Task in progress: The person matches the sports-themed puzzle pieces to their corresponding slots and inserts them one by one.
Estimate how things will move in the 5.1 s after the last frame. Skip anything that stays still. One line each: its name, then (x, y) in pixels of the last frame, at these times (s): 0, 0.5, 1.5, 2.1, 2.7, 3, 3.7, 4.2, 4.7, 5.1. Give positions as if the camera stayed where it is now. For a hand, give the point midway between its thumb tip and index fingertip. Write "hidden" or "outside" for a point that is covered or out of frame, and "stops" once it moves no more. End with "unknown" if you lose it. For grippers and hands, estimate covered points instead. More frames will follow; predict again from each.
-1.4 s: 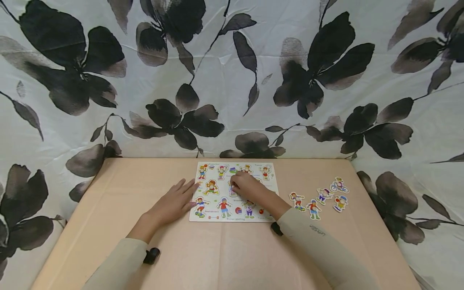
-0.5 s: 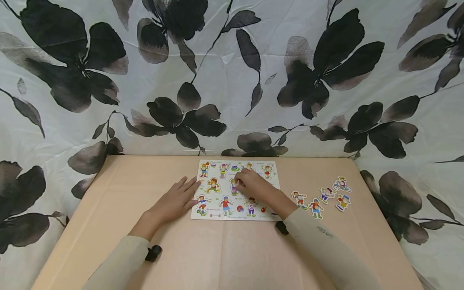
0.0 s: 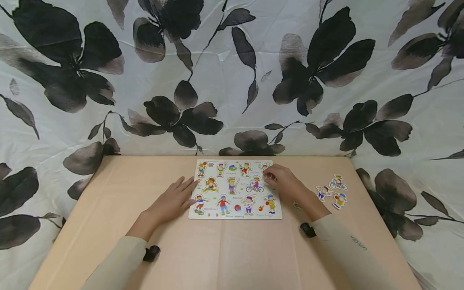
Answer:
cyclist puzzle piece: (338, 183) (338, 183) (337, 183) (334, 181) (309, 180) (295, 181) (261, 184) (255, 186) stops
right hand: (263, 179) (305, 178) (338, 184) (336, 181) (311, 181) (296, 181) (263, 182) (254, 188) stops

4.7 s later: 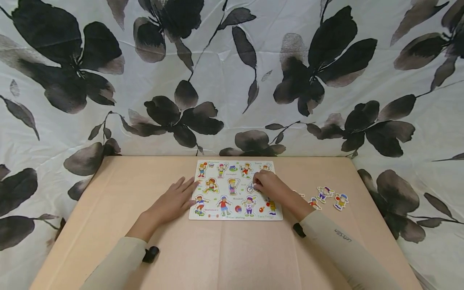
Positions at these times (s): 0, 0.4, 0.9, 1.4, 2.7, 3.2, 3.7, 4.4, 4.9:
skateboarder puzzle piece: (298, 199) (298, 199) (298, 199) (298, 198) (266, 193) (235, 195) (213, 200) (201, 205) (199, 206)
right hand: (252, 187) (254, 186) (276, 181) (294, 193) (265, 193) (231, 194) (208, 199) (198, 204) (197, 206)

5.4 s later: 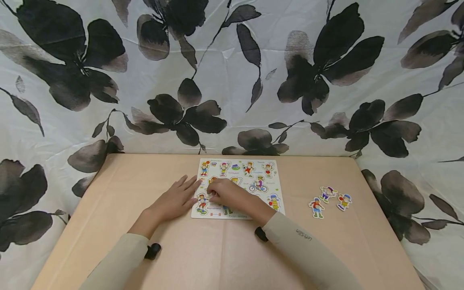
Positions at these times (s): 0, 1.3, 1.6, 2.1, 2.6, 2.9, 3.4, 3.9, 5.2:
red-shirted skater in blue trousers puzzle piece: (317, 208) (317, 208) (317, 206) (315, 204) (292, 195) (272, 193) (241, 199) (229, 203) (227, 204)
right hand: (207, 198) (304, 198) (314, 206) (314, 205) (291, 196) (270, 194) (238, 199) (226, 204) (265, 193)

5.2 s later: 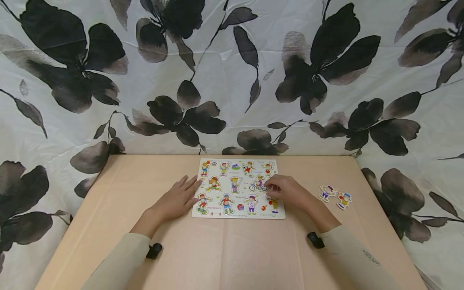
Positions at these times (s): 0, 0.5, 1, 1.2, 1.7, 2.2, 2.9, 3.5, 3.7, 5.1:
child in white shirt and purple shorts puzzle piece: (327, 193) (327, 193) (327, 193) (327, 192) (319, 191) (292, 191) (258, 201) (252, 205) stops
right hand: (265, 192) (301, 188) (324, 191) (325, 192) (319, 191) (291, 190) (255, 201) (249, 205) (248, 205) (327, 196)

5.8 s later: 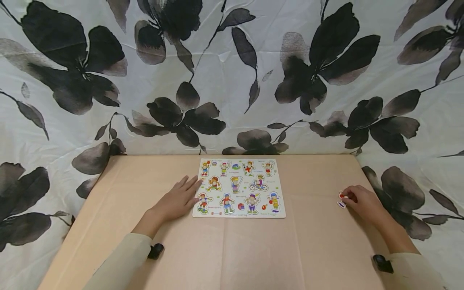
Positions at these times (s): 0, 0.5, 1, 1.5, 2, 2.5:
blue-capped table tennis player puzzle piece: (344, 199) (329, 195) (300, 194) (278, 199) (276, 203) (275, 204)
right hand: (344, 201) (330, 195) (299, 194) (277, 198) (271, 205) (271, 205)

